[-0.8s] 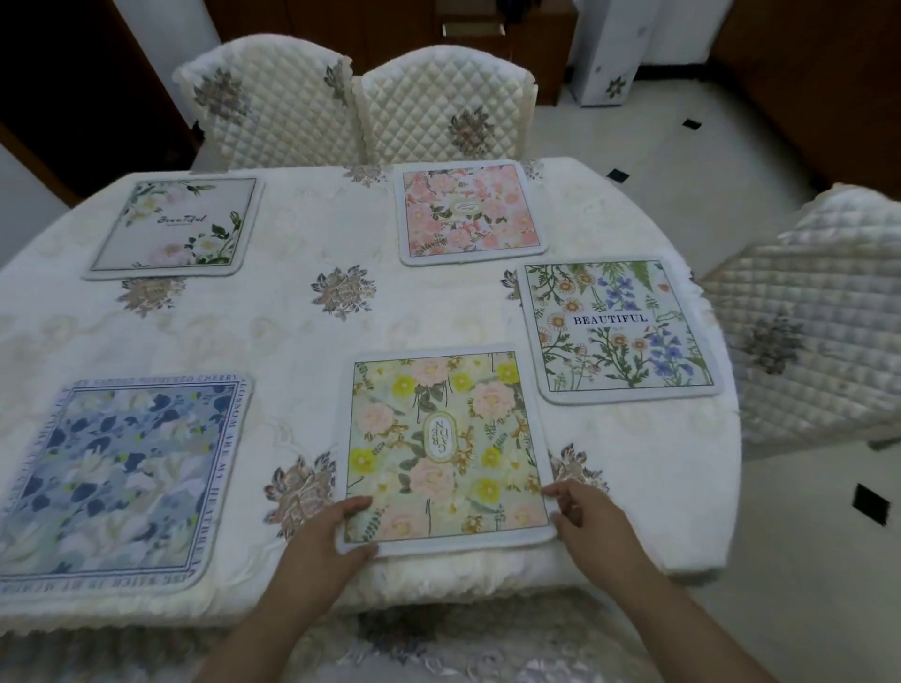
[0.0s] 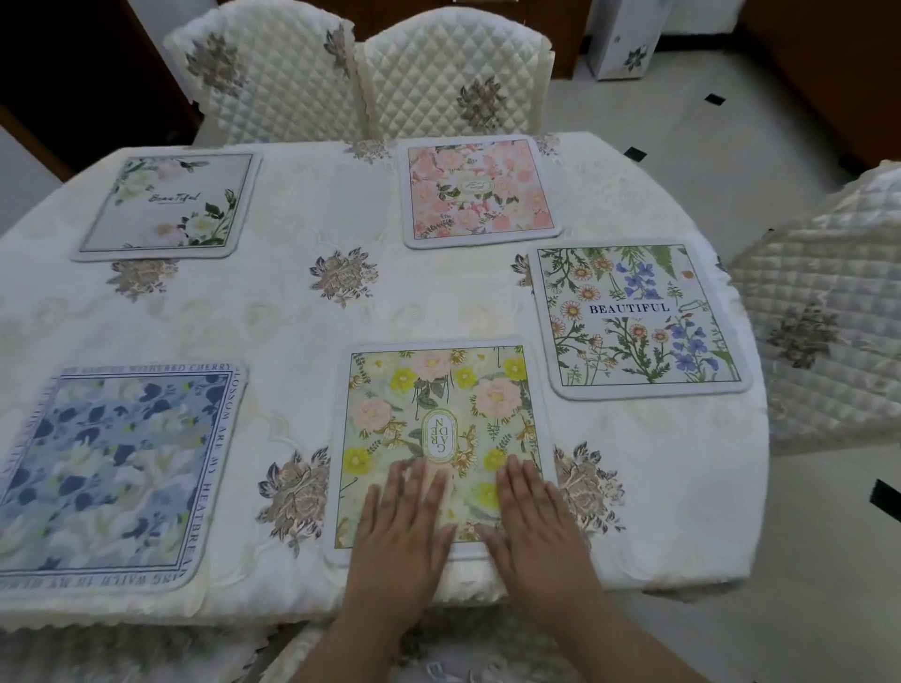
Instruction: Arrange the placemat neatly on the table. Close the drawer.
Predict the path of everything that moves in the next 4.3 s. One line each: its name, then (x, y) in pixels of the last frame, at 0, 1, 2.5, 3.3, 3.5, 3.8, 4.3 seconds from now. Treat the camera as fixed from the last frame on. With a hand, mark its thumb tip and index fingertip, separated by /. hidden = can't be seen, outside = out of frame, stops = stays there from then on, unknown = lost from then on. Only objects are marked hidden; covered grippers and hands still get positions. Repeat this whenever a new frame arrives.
left hand: (445, 525)/(431, 471) (442, 388)/(381, 340) outside outside outside outside outside
right hand: (489, 526)/(509, 471) (478, 367)/(505, 330) outside outside outside outside outside

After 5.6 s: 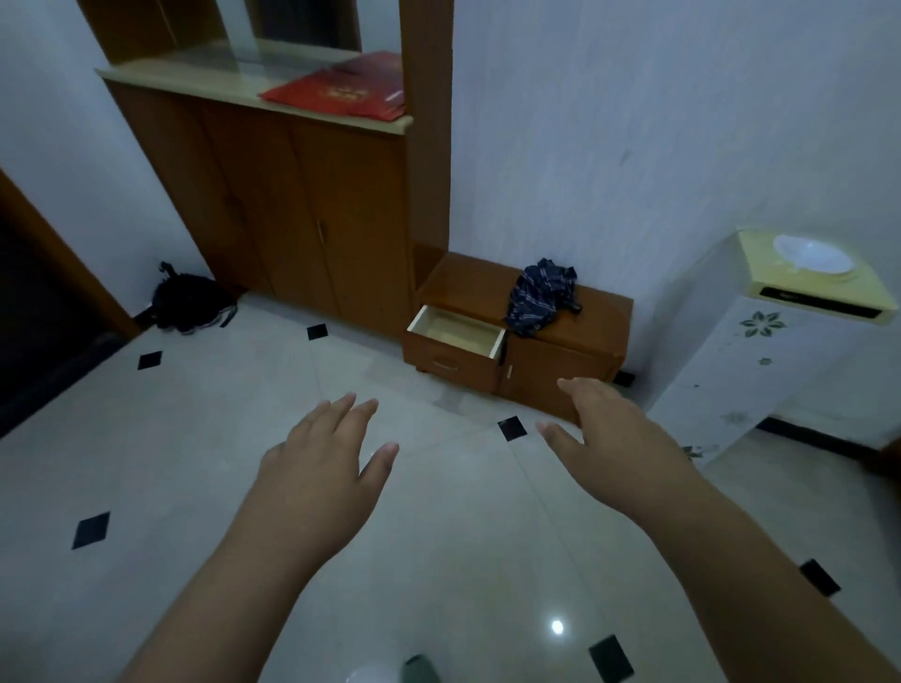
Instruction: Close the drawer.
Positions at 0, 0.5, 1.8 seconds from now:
left hand: (392, 434)/(372, 386) (423, 264)/(414, 247) (413, 315)/(423, 336)
right hand: (542, 417)/(560, 372) (487, 280)/(506, 268) (499, 341)/(484, 346)

